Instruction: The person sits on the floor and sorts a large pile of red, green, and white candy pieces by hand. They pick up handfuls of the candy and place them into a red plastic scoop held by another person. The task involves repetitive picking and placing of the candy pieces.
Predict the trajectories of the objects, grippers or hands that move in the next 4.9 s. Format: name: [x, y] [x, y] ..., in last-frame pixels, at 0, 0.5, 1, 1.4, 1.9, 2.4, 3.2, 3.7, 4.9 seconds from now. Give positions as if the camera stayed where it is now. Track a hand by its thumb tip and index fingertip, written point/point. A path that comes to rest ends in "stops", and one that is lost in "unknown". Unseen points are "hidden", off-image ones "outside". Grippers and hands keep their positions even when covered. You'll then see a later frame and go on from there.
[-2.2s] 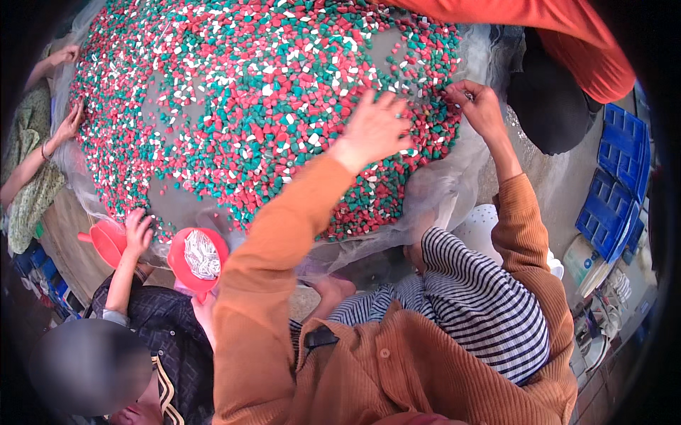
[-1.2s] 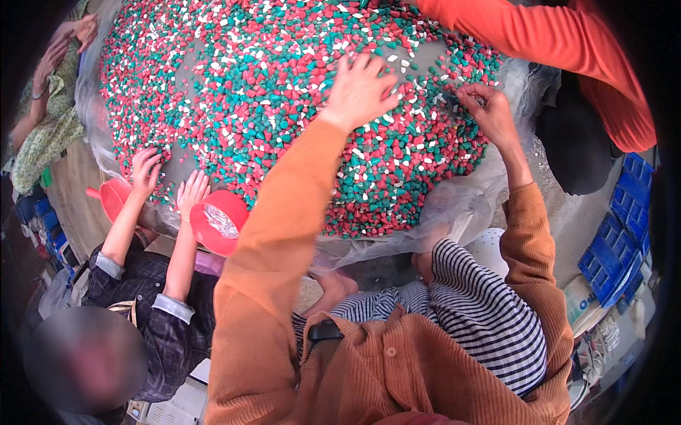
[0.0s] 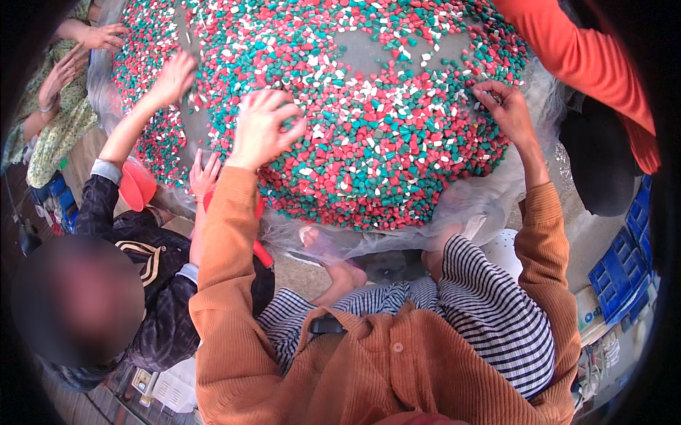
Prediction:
pile of red, green and white pieces: [314, 96] [309, 69] [315, 85] [308, 87] [308, 98] [294, 109] [294, 109] [334, 50] [313, 85]
left hand: [305, 121]/[300, 114] [407, 5]/outside [373, 126]/[370, 111] [319, 81]/[346, 59] [300, 97]/[296, 71] [268, 101]/[271, 84] [421, 127]/[427, 106] [461, 15]/outside [391, 68]/[392, 60]
right hand: [477, 91]/[476, 88] [475, 90]/[474, 86] [473, 90]/[473, 88] [402, 16]/[404, 13] [397, 0]/[406, 6] [553, 181]/[556, 185] [447, 103]/[460, 142] [472, 110]/[473, 135] [456, 126]/[459, 147]

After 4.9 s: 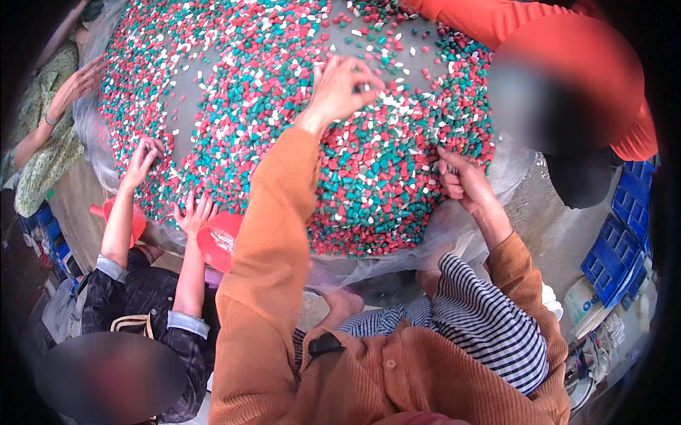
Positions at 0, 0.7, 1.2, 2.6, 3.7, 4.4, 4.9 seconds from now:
pile of red, green and white pieces: [298, 117] [288, 115] [293, 123] [302, 116] [302, 101] [272, 158] [272, 158]
left hand: [375, 97]/[376, 89] [423, 88]/[419, 69] [335, 179]/[322, 170] [397, 53]/[394, 46] [431, 67]/[426, 59] [523, 307]/[508, 301] [395, 251]/[380, 255]
right hand: [441, 149]/[445, 169] [433, 142]/[438, 162] [449, 139]/[452, 159] [444, 134]/[442, 147] [458, 100]/[445, 115] [276, 209]/[280, 208] [260, 201]/[241, 194]

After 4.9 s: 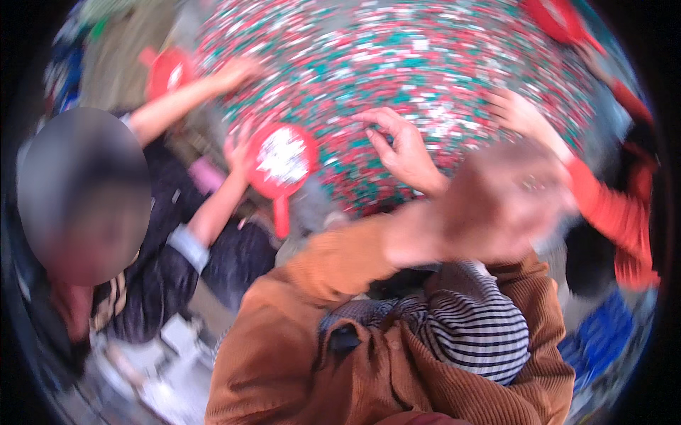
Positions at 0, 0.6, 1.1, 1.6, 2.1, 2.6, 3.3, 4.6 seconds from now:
pile of red, green and white pieces: [394, 85] [447, 87] [458, 71] [420, 61] [416, 74] [408, 87] [414, 108] [411, 77]
left hand: [550, 211]/[556, 204] [476, 130]/[487, 130] [476, 92]/[484, 77] [471, 156]/[483, 146] [428, 13]/outside [439, 76]/[425, 70] [402, 77]/[403, 74] outside
right hand: [371, 134]/[359, 116] [542, 88]/[558, 80] [487, 201]/[483, 168] [503, 48]/[511, 37] [494, 41]/[497, 40] [454, 63]/[451, 64] [496, 124]/[494, 122] [459, 106]/[473, 88]

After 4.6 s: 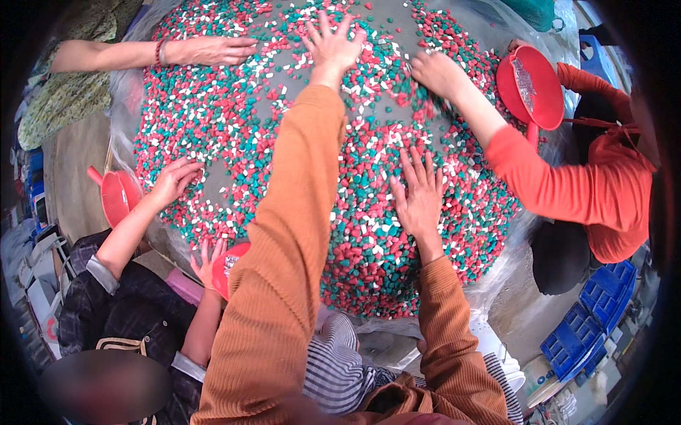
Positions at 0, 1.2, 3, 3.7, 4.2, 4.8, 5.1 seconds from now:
pile of red, green and white pieces: [340, 154] [326, 161] stops
bunch of small silver metal pins: hidden hidden [344, 59] [362, 73] [397, 82] [412, 81] [245, 184]
left hand: [364, 33]/[347, 13] [365, 100]/[364, 96] [349, 41]/[351, 44] [382, 61]/[384, 59] [414, 69]/[415, 72] [420, 71]/[426, 73] [260, 196]/[264, 192]

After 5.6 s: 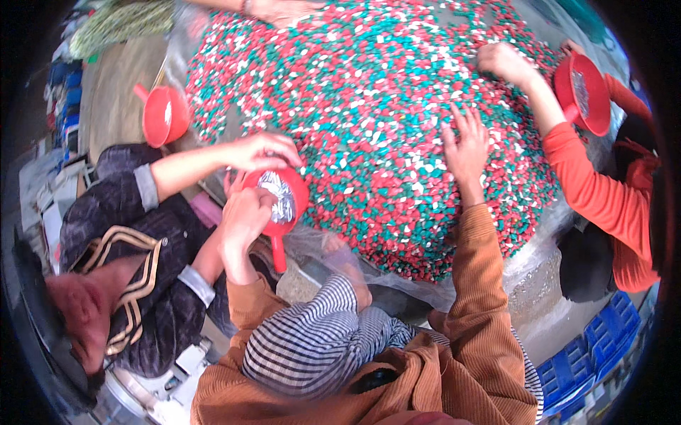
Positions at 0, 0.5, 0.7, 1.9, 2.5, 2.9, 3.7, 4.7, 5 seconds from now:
pile of red, green and white pieces: [372, 117] [374, 113] [374, 112] [374, 102] [371, 105] [370, 108] [388, 107] [387, 113] [388, 118]
left hand: [265, 204]/[271, 200] [415, 196]/[417, 153] [413, 198]/[414, 158] [392, 138]/[391, 105] [381, 135]/[376, 105] [369, 139]/[353, 99] [444, 43]/[441, 27] [409, 224]/[424, 207] [407, 155]/[423, 136]
right hand: [444, 125]/[453, 106] [429, 57]/[459, 48] [368, 39]/[381, 22] [337, 19]/outside [443, 69]/[451, 46] [376, 97]/[351, 79] [406, 117]/[410, 86] [468, 120]/[465, 110] [461, 125]/[459, 119]

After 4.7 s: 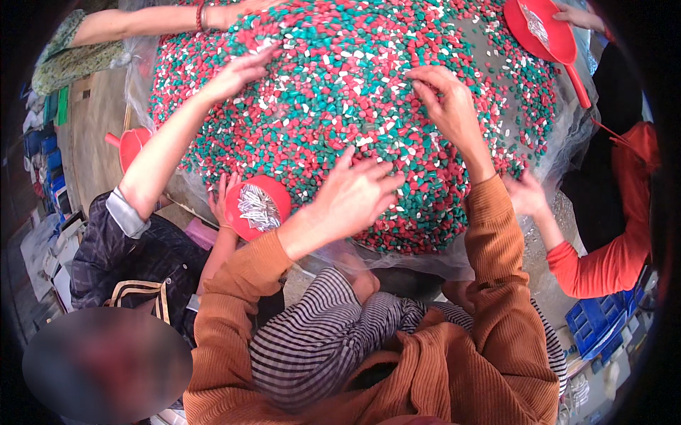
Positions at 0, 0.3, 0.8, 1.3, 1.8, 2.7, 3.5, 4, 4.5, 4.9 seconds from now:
pile of red, green and white pieces: [351, 96] [356, 101] [358, 107] [361, 107] [357, 103] [364, 86] [358, 100] [353, 99] [346, 104] [343, 114]
left hand: [390, 199]/[401, 178] [370, 131]/[382, 108] [356, 114]/[370, 107] [322, 105]/[324, 95] [340, 62]/[344, 51] [330, 18]/outside [360, 85]/[379, 65] outside [394, 200]/[416, 181] [352, 27]/[362, 6]
right hand: [422, 80]/[416, 70] [418, 87]/[415, 82] [425, 87]/[426, 91] [419, 88]/[422, 85] [602, 291]/[599, 286] [607, 301]/[600, 285] [573, 223]/[546, 203] [385, 163]/[378, 130] [384, 15]/outside [383, 214]/[356, 194]

